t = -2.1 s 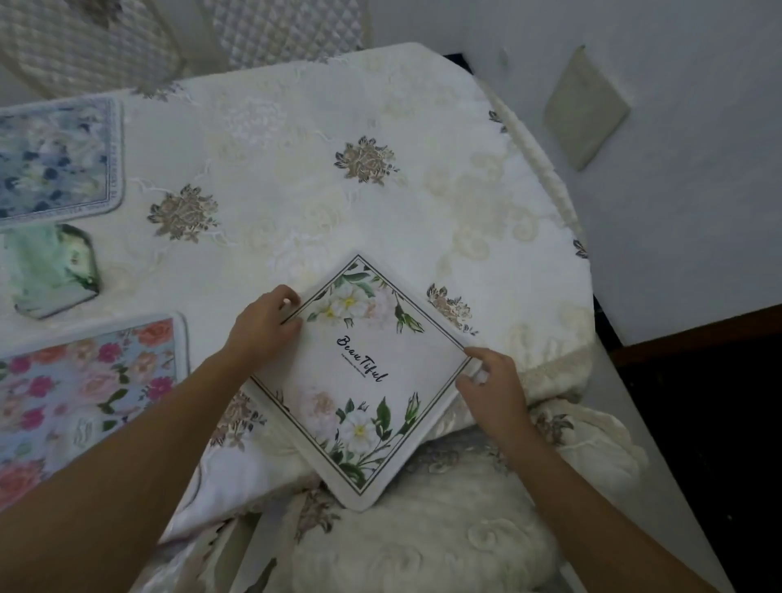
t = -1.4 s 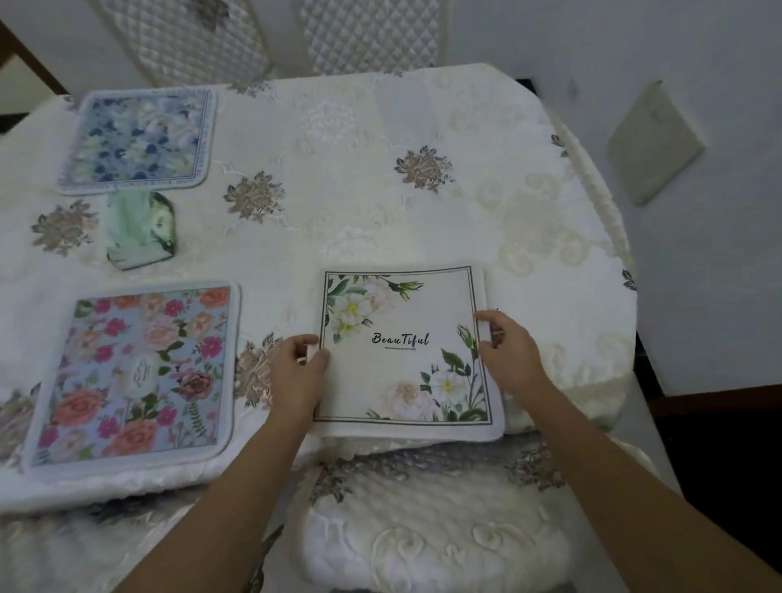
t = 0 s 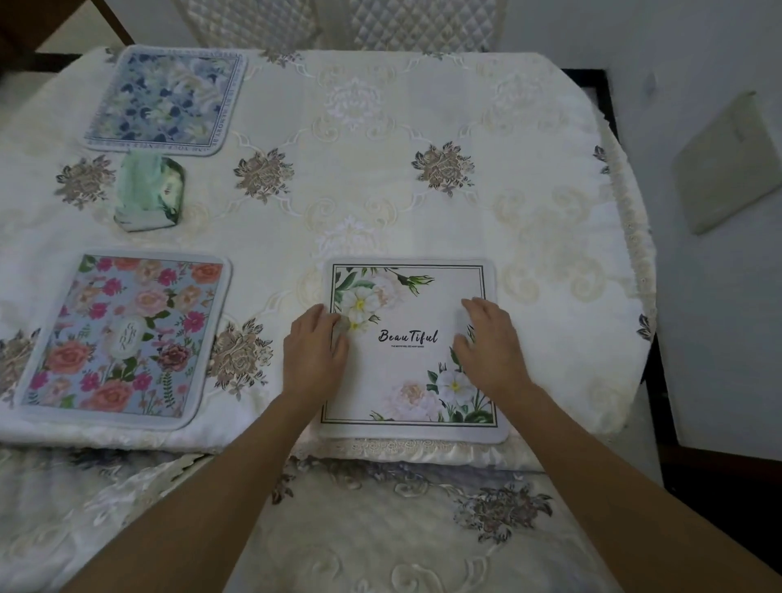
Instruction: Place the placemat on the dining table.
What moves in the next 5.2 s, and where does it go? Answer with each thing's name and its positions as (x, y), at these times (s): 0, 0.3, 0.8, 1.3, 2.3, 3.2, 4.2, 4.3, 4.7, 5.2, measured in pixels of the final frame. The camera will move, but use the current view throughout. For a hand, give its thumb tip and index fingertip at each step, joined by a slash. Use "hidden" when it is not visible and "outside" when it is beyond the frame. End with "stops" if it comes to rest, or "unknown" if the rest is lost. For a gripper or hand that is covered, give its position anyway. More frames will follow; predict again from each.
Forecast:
left hand: (341, 336)/(337, 321) (384, 300)/(386, 284) (364, 300)/(357, 281) (360, 298)/(356, 276) (355, 332)/(348, 311) (383, 453)/(379, 425) (347, 452)/(338, 433) (345, 450)/(338, 424) (345, 411)/(338, 383) (353, 305)/(345, 285)
right hand: (461, 334)/(467, 302) (412, 305)/(409, 273) (435, 302)/(441, 272) (464, 297)/(468, 268) (474, 342)/(482, 309) (433, 464)/(427, 419) (483, 461)/(482, 419) (484, 460)/(484, 415) (479, 415)/(482, 374) (467, 306)/(477, 274)

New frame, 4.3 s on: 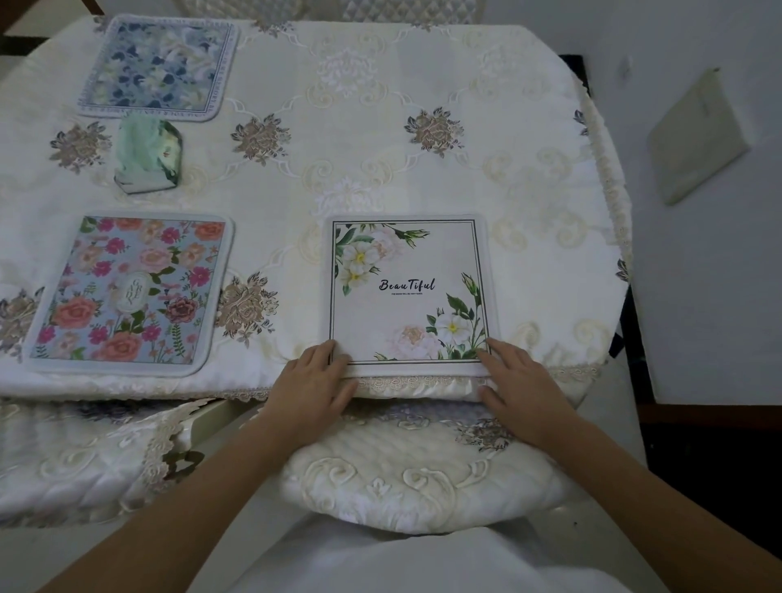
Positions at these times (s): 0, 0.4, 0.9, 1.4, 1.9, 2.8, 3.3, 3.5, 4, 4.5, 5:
left hand: (353, 381)/(344, 364) (352, 347)/(342, 328) (355, 253)/(345, 240) (385, 246)/(379, 232) (341, 305)/(327, 287) (382, 384)/(373, 372) (356, 383)/(346, 380) (364, 376)/(355, 368) (371, 397)/(349, 378) (346, 523)/(313, 504) outside
right hand: (482, 383)/(480, 350) (476, 349)/(477, 314) (462, 254)/(470, 226) (408, 247)/(406, 225) (475, 323)/(477, 290) (440, 391)/(438, 360) (472, 386)/(474, 352) (477, 384)/(478, 359) (445, 369)/(438, 331) (415, 452)/(391, 411) outside

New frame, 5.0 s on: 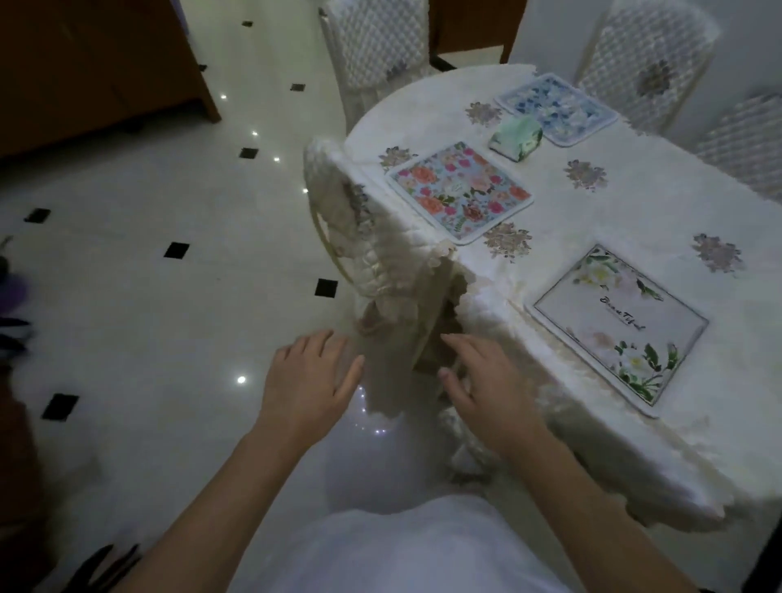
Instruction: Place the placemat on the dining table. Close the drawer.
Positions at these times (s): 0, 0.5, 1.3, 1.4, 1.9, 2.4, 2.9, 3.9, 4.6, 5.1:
left hand: (354, 362)/(339, 349) (123, 404)/(119, 409) (46, 236)/(48, 253) (32, 221)/(34, 236) outside outside outside (25, 484)/(25, 498) outside outside
right hand: (444, 367)/(446, 335) (185, 328)/(181, 305) (123, 203)/(129, 195) (105, 191)/(113, 183) outside outside outside (16, 457)/(7, 459) outside outside

